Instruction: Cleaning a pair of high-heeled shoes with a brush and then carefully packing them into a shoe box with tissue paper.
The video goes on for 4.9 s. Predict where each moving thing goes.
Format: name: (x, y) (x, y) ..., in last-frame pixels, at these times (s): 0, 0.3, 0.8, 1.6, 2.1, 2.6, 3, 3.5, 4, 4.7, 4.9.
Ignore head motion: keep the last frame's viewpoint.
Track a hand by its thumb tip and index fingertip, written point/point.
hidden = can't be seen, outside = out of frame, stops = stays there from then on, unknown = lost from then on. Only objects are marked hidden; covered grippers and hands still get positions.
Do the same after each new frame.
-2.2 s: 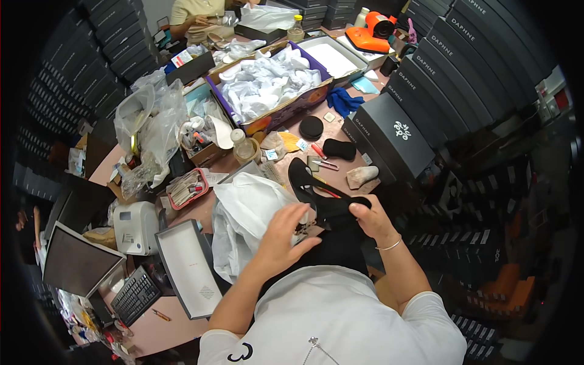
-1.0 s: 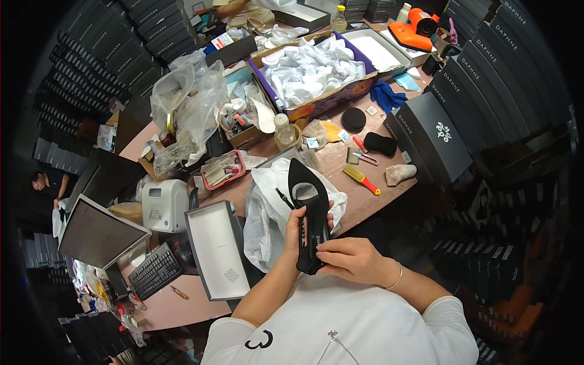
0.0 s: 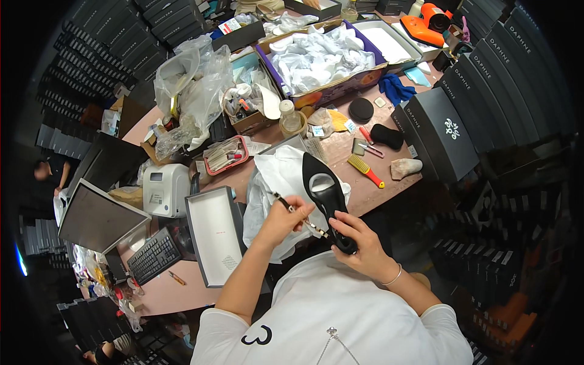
black high-heeled shoe: (328, 201) (320, 210) (383, 210) (360, 209) (392, 212) (369, 179) (353, 160) (296, 210) hidden hidden hidden
white shoe dust bag: (285, 173) (285, 173) (301, 183) (305, 207) (345, 188) (375, 154) (355, 129) stops
white dust bag containing a black shoe: (257, 224) (257, 224) (257, 224) (257, 224) (257, 224) (257, 224) (257, 224) (240, 221) (243, 224) (215, 224) (206, 233)
white ribbed wrapping sheet: hidden hidden hidden (294, 194) (294, 194) (294, 194) (291, 187) (324, 176) (283, 185) stops
left hand: (313, 205)/(310, 208) (323, 205)/(316, 194) (331, 217)/(329, 200) (304, 198)/(306, 189) (374, 232)/(379, 215) (379, 230)/(383, 217) (257, 248)/(247, 233) (272, 243)/(256, 228) (266, 246)/(247, 233) (224, 199)/(222, 196) (205, 219)/(207, 210)
right hand: (335, 250)/(332, 223) (332, 260)/(324, 234) (399, 260)/(399, 239) (397, 194)/(375, 195) (397, 208)/(382, 199) (384, 182)/(376, 171) (305, 211)/(295, 198) (391, 177)/(395, 167) (296, 244)/(279, 230) (255, 208)/(238, 180) (240, 171)/(221, 164)

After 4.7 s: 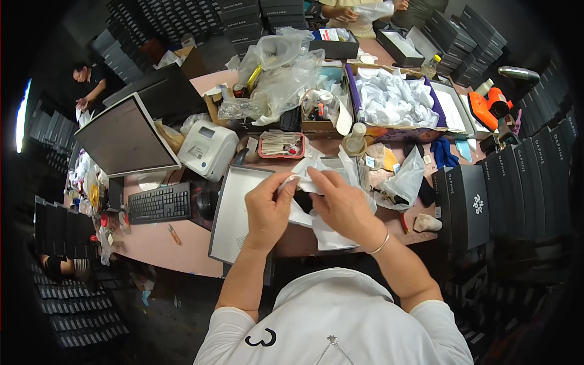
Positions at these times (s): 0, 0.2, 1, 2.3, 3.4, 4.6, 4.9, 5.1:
white shoe dust bag: (404, 180) (404, 180) (404, 180) (404, 180) (404, 180) (427, 178) (446, 193) (446, 214)
white dust bag containing a black shoe: (315, 193) (306, 195) (396, 191) (318, 208) (330, 210) hidden hidden hidden
white ribbed wrapping sheet: (351, 187) (351, 187) (351, 187) (351, 187) (384, 172) (388, 196) stops
left hand: (296, 181)/(292, 177) (269, 190)/(271, 183) (364, 252)/(344, 211) (304, 217)/(299, 213) (340, 230)/(332, 220) (389, 194)/(386, 185) (413, 206)/(420, 181) (418, 213)/(428, 183)
right hand: (316, 200)/(314, 170) (324, 163)/(311, 149) (386, 226)/(386, 198) (331, 229)/(331, 213) (363, 182)/(360, 173) (434, 176)/(431, 171) (464, 193)/(463, 185) (462, 224)/(462, 220)

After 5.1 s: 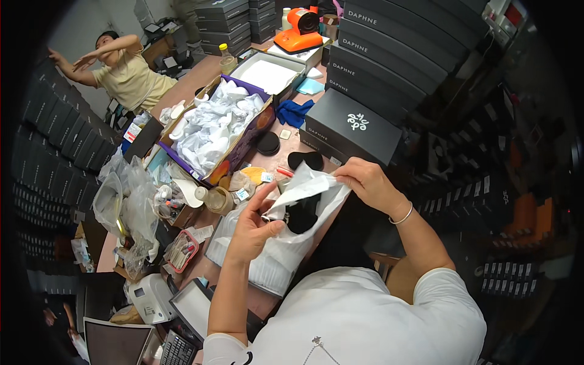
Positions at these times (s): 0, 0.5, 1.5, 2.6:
black high-heeled shoe: (302, 214) (324, 259) hidden hidden
white shoe dust bag: (306, 201) (336, 241) (249, 283) (254, 245)
white ribbed wrapping sheet: (255, 251) (255, 251) (255, 251) (268, 219)
left hand: (285, 223)/(273, 183) (298, 251)/(294, 219) (213, 296)/(214, 284) (239, 302)/(215, 305)
right hand: (342, 176)/(339, 171) (375, 215)/(374, 217) (281, 305)/(266, 277) (268, 242)/(259, 224)

